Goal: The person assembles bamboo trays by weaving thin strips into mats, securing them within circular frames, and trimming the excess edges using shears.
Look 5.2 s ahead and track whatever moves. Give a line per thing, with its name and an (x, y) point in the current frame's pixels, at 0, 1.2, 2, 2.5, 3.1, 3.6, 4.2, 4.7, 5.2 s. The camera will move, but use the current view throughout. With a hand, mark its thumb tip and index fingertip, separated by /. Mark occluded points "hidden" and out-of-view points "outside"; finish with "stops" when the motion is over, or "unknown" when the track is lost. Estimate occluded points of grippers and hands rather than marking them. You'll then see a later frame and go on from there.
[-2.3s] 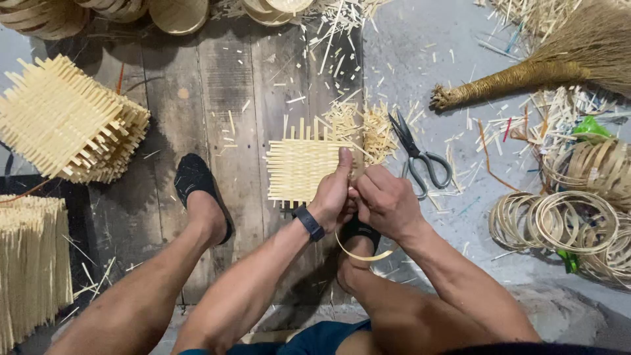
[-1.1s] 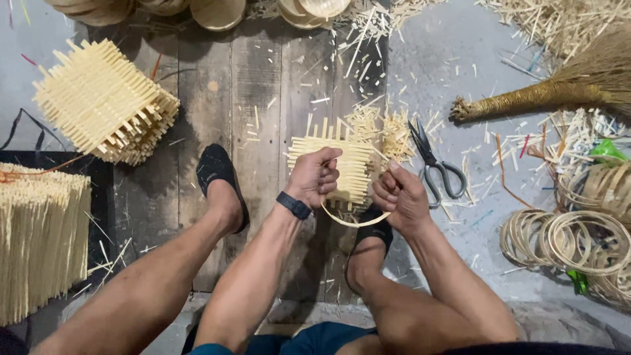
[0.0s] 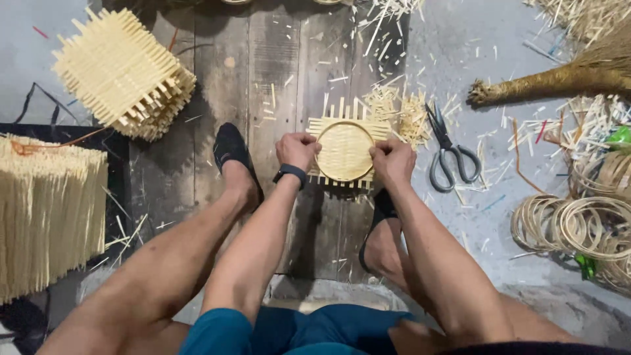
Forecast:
woven bamboo mat: (345, 150) (342, 151) (351, 139) (346, 147) (358, 148) hidden hidden hidden hidden
bamboo hoop: (345, 151) (345, 156) (353, 147) (348, 154) (352, 148) (356, 126) (358, 127) (354, 118) (357, 123)
black metal shears: (447, 147) (447, 147) (447, 147) (447, 147) (447, 147) (452, 134) (435, 138) (417, 144) (400, 143)
bunch of broken bamboo strip ends: hidden hidden hidden (370, 130) (505, 100) hidden hidden hidden hidden
left hand: (319, 146)/(314, 140) (319, 139)/(318, 134) (351, 115)/(347, 114) (346, 121)/(345, 125) (354, 135)/(354, 119) (358, 142)/(355, 113) (358, 148)/(376, 123) (365, 137)/(368, 103) (366, 141)/(353, 106)
right hand: (374, 149)/(378, 145) (367, 155)/(377, 149) (347, 170)/(345, 186) (367, 134)/(371, 140) (505, 106)/(519, 110) (447, 164)/(462, 153) (416, 172)/(427, 168) (398, 163)/(404, 174) (412, 155)/(421, 150)

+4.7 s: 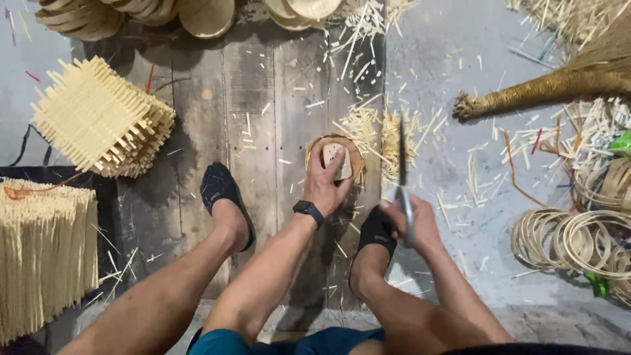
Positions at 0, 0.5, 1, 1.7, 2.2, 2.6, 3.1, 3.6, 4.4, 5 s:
bamboo hoop: (334, 163) (339, 166) (345, 167) (342, 172) (342, 172) (342, 173) (340, 177) (339, 175) (339, 177) (340, 181)
round wooden mold with block handle: (335, 162) (341, 166) (347, 168) (341, 172) (342, 172) (343, 173) (341, 176) (339, 175) (341, 176) (340, 182)
black metal shears: (403, 182) (392, 177) (399, 175) (395, 174) (396, 172) (395, 174) (392, 176) (389, 178) (400, 170) (424, 169)
left hand: (348, 178)/(345, 148) (349, 182)/(332, 150) (345, 188)/(349, 156) (340, 192)/(353, 168) (354, 191)/(343, 156) (346, 186)/(336, 154) (339, 190)/(340, 161) (353, 191)/(350, 162) (338, 200)/(358, 178) (323, 154)/(322, 156)
right hand: (385, 203)/(394, 212) (405, 189)/(415, 182) (411, 185)/(423, 179) (411, 183)/(421, 177) (409, 185)/(422, 177) (409, 184)/(420, 178) (404, 188)/(419, 176) (397, 186)/(412, 175) (406, 186)/(421, 179) (418, 190)/(445, 176)

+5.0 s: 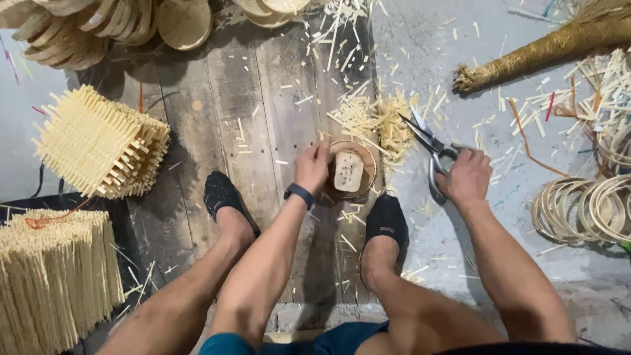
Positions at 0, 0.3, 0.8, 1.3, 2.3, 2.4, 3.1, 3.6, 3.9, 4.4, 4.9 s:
woven bamboo mat: hidden hidden hidden hidden (327, 167) (307, 85) hidden hidden hidden hidden hidden
bamboo hoop: (348, 170) (354, 175) (351, 173) (350, 171) (327, 167) (307, 85) hidden hidden hidden hidden hidden
round wooden mold with block handle: (348, 171) (357, 180) (352, 168) (351, 167) (407, 176) (409, 174) (339, 179) (341, 165) (341, 165) hidden hidden
woven bamboo mat: (89, 140) (89, 140) (89, 140) (89, 140) (89, 140) (89, 140) (89, 140) (86, 123) (40, 110) (328, 157) (331, 157)
left hand: (327, 144)/(327, 146) (352, 149)/(351, 145) (326, 146)/(334, 151) (332, 179)/(336, 178) (306, 145)/(306, 145) (268, 83)/(276, 92) (314, 164)/(312, 159) (134, 144)/(103, 128) (32, 118)/(44, 121) (330, 205)/(333, 190) (310, 168)/(304, 166)
right hand: (432, 170)/(461, 153) (377, 168)/(380, 165) (379, 174)/(376, 179) (375, 174)/(377, 183) (416, 181)/(408, 171) (420, 180)/(409, 171) (356, 177)/(354, 173) (376, 171)/(371, 176) (380, 172)/(374, 176) (362, 162)/(363, 159) (356, 161)/(362, 154)

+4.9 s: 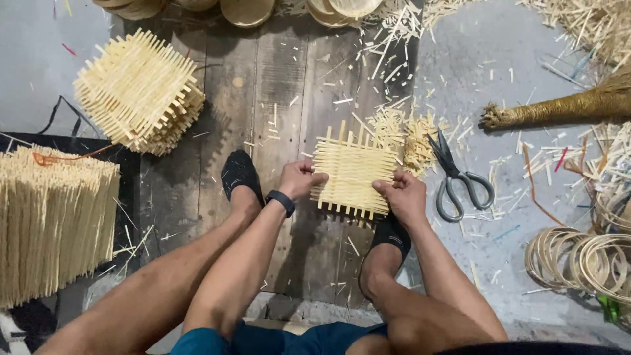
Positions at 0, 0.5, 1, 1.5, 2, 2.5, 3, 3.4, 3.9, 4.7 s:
bamboo hoop: hidden hidden hidden hidden (536, 259) (476, 248) (456, 262) (463, 236) (412, 252) (404, 206)
thin bamboo hoop: hidden hidden hidden hidden (521, 257) (462, 249) (477, 268) (517, 252) (516, 232) (516, 232)
thin bamboo hoop: hidden hidden hidden hidden (538, 259) (477, 245) (426, 281) (430, 276) stops
left hand: (326, 178)/(320, 175) (343, 202)/(343, 200) (332, 203)/(332, 201) (354, 228)/(349, 226) (399, 251)/(393, 243) (457, 238)/(457, 236) (447, 243)/(440, 219) (441, 198)/(451, 197) (418, 180)/(405, 219) (381, 165)/(383, 182)
right hand: (376, 183)/(382, 177) (379, 181)/(386, 177) (373, 181)/(385, 175) outside (575, 270)/(580, 274) (526, 247)/(525, 239) (613, 289)/(622, 293) (480, 238)/(501, 230) (424, 225)/(415, 205) (455, 191)/(433, 202)

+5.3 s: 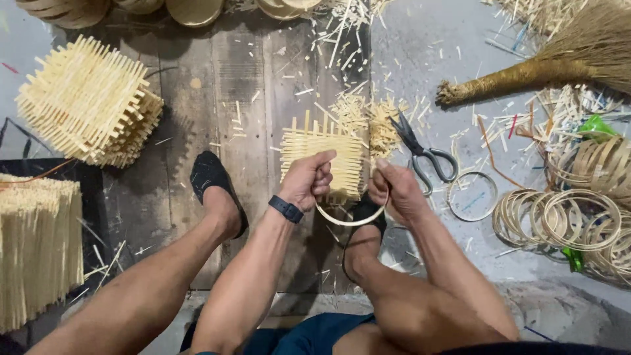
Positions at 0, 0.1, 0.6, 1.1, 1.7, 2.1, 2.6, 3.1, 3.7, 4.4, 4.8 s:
woven bamboo mat: (321, 161) (321, 161) (321, 161) (321, 161) (321, 161) (322, 171) (337, 173) (337, 168) (333, 175) (327, 176) (327, 173)
bamboo hoop: (351, 189) (344, 179) (332, 175) (325, 170) (325, 171) (325, 171) (338, 175) (336, 170) (332, 177) (326, 176) (324, 171)
left hand: (331, 153)/(320, 166) (317, 142)/(314, 159) (302, 161)/(298, 158) (297, 164)/(294, 157) (297, 166)/(293, 159) (298, 166)/(293, 161) (334, 144)/(333, 136) (329, 139)/(328, 137) (331, 143)/(324, 145) (307, 151)/(300, 150) (314, 157)/(314, 148)
right hand: (382, 162)/(388, 186) (381, 169)/(372, 175) (358, 166)/(362, 162) (351, 170)/(354, 165) (352, 166)/(355, 161) (354, 164)/(357, 159) (323, 194)/(321, 209) (333, 194)/(328, 207) (354, 157)/(358, 162) (463, 90)/(459, 103) (490, 192)/(497, 192)

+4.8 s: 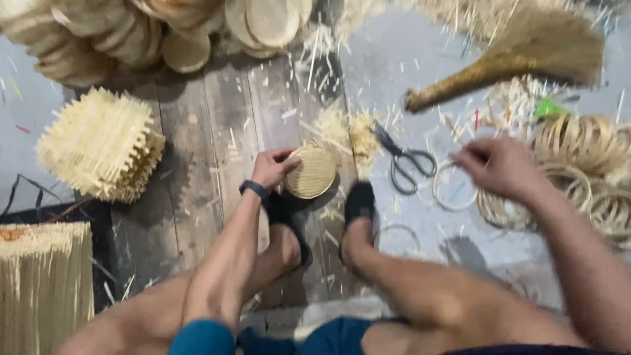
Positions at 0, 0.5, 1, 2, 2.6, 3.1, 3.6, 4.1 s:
black metal shears: (398, 154) (394, 154) (377, 178) (366, 162) (355, 154) (360, 157) stops
bamboo hoop: (310, 172) (318, 158) (307, 147) (317, 163) (318, 159) (315, 162) (316, 163) (319, 165)
left hand: (298, 160)/(297, 152) (323, 185)/(326, 159) (313, 162)/(312, 134) (317, 185)/(325, 156) (331, 171)/(326, 155) (319, 177)/(319, 164) (321, 174)/(307, 143) (321, 178)/(320, 148)
right hand: (454, 160)/(463, 160) (407, 179)/(412, 163) (375, 194)/(386, 181) (379, 174)/(389, 164) (367, 166)/(379, 157) (376, 168)/(381, 158) (375, 174)/(379, 166) (366, 174)/(378, 158)

